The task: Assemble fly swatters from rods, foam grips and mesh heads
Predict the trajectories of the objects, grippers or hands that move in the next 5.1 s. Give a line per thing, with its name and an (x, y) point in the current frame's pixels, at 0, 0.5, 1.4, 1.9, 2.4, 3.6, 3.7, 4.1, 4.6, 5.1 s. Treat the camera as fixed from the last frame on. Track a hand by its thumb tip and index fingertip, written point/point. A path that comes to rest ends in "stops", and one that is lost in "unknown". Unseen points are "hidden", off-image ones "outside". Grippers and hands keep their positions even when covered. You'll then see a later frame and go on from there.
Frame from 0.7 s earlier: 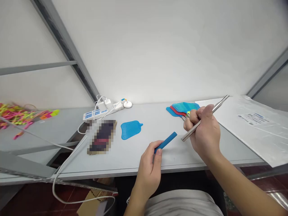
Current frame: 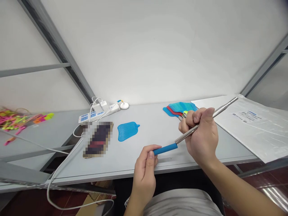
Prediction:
blue foam grip: (163, 150) (163, 151) (151, 177) (144, 187) (139, 184) (146, 182) (153, 168) (144, 159) (130, 168) (147, 160)
telescopic metal rod: (206, 120) (212, 124) (177, 153) (151, 181) (159, 160) (163, 162) (164, 155) (147, 138) (149, 152) (159, 155)
left hand: (152, 151)/(160, 149) (152, 151)/(160, 151) (137, 161)/(153, 158) (117, 165)/(139, 164) (111, 174)/(137, 170) (124, 162)/(146, 167) (146, 164)/(153, 158) (145, 157)/(153, 165) (139, 162)/(141, 168) (151, 160)/(142, 173)
right hand: (215, 107)/(198, 124) (221, 111)/(198, 127) (192, 117)/(198, 145) (188, 135)/(184, 174) (175, 119)/(174, 140) (178, 123)/(177, 140) (174, 119)/(173, 131) (151, 115)/(142, 125) (155, 148)/(158, 153) (162, 156)/(170, 162)

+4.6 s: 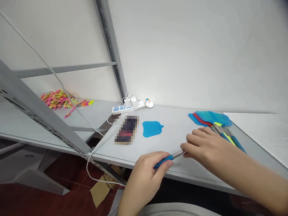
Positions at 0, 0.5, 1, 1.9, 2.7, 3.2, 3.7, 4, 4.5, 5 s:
blue foam grip: (161, 162) (179, 160) hidden hidden hidden hidden (169, 150) (163, 163) (128, 164) (152, 167)
telescopic metal rod: (181, 153) (191, 159) (155, 139) (187, 154) (204, 167) (198, 164) (199, 150) (191, 161) (191, 157) (226, 169)
blue mesh swatter head: (152, 128) (152, 128) (150, 130) (204, 115) (229, 130) (237, 135) (259, 153) (252, 159) (285, 151) outside
left hand: (171, 160)/(171, 166) (183, 162)/(173, 171) (153, 148)/(157, 153) (184, 162)/(189, 166) (204, 174)/(209, 188) (197, 172)/(202, 177) (202, 176)/(209, 179) (199, 156)/(201, 173) (161, 151)/(163, 170) (186, 158)/(190, 182)
right hand: (188, 151)/(190, 157) (194, 162)/(202, 170) (154, 125)/(154, 118) (209, 115)/(208, 121) (229, 135)/(226, 137) (219, 150)/(219, 164) (215, 148)/(208, 147) (203, 160)/(200, 159) (248, 147)/(239, 149) (208, 167)/(201, 169)

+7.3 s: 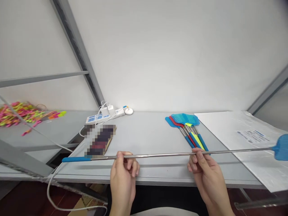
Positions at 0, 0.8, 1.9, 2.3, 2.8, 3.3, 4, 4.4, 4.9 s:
blue foam grip: (76, 159) (94, 155) (140, 168) (130, 169) (123, 165) (131, 166) (124, 164) (135, 170) (124, 166)
telescopic metal rod: (180, 154) (187, 151) (224, 162) (216, 165) (215, 165) (215, 177) (201, 166) (191, 171) (176, 164)
blue mesh swatter head: (282, 148) outside hidden hidden hidden hidden (275, 164) (257, 173) (241, 162)
left hand: (123, 150)/(131, 156) (132, 150)/(138, 151) (142, 160)/(156, 164) (132, 162)/(146, 166) (121, 158)/(135, 163) (134, 159)/(146, 166) (127, 158)/(139, 163) (134, 160)/(146, 168) (127, 159)/(139, 163)
right hand: (199, 152)/(193, 151) (226, 146)/(219, 146) (175, 165)/(172, 164) (177, 169)/(176, 166) (188, 168)/(186, 164) (167, 175)/(166, 171) (189, 169)/(186, 165) (175, 170)/(174, 169) (209, 159)/(198, 161)

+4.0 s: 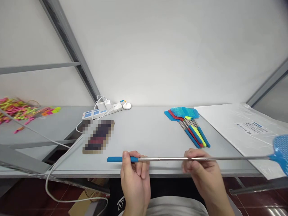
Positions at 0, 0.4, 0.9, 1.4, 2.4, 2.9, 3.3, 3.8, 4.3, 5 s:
blue foam grip: (122, 159) (134, 164) (123, 161) (133, 166) (188, 152) (204, 123) hidden hidden hidden hidden
telescopic metal rod: (202, 158) (191, 164) (176, 157) (164, 160) (201, 129) (199, 114) hidden hidden hidden hidden
blue mesh swatter head: (282, 154) (261, 164) (245, 153) (204, 154) (221, 92) (189, 100) hidden hidden hidden hidden
bunch of colorful fly swatters: (187, 123) (187, 123) (187, 123) (187, 123) (187, 123) (187, 123) (186, 120) (158, 123) (148, 114) (152, 117)
left hand: (125, 153)/(138, 158) (133, 155)/(146, 162) (125, 154)/(138, 158) (135, 154)/(149, 158) (185, 160)/(189, 152) (181, 131)/(179, 120) (183, 129)/(185, 110) (165, 126)/(163, 114) (146, 113)/(141, 107) unknown
right hand: (189, 162)/(186, 158) (175, 163)/(174, 162) (210, 151)/(198, 154) (201, 152)/(199, 153) (192, 136)/(186, 142) (201, 122)/(201, 120) (181, 123)/(193, 122) (165, 129)/(159, 124) (157, 118)/(148, 111) (164, 123)/(165, 110)

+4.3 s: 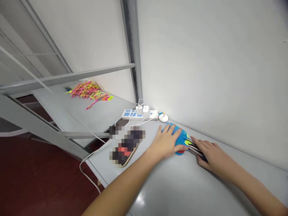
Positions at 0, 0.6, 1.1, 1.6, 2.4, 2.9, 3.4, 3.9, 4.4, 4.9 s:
bunch of colorful fly swatters: (189, 144) (192, 148) (192, 148) (199, 151) (197, 144) (195, 150) (194, 152) (197, 151) (197, 150) (201, 157)
blue fly swatter: hidden hidden hidden hidden hidden hidden (190, 164) (195, 165) (194, 171) (210, 165)
right hand: (200, 154)/(190, 138) (210, 170)/(219, 151) (213, 168)/(222, 153) (214, 169)/(221, 155) (218, 163)/(228, 151) (218, 167)/(226, 152) (213, 178)/(216, 191) (210, 175)/(207, 167) (214, 177)/(213, 177) (242, 180)/(242, 178)

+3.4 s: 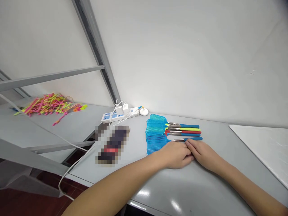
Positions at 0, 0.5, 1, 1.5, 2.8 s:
blue fly swatter: (171, 140) (175, 140) (176, 145) (182, 133) (194, 140)
left hand: (193, 158)/(189, 159) (181, 138)/(178, 139) (171, 129)/(169, 133) (167, 118)/(166, 114) (182, 133)/(178, 130)
right hand: (187, 143)/(192, 152) (186, 143)/(184, 139) (189, 143)/(188, 144) (203, 135)/(202, 134) (198, 142)/(203, 151)

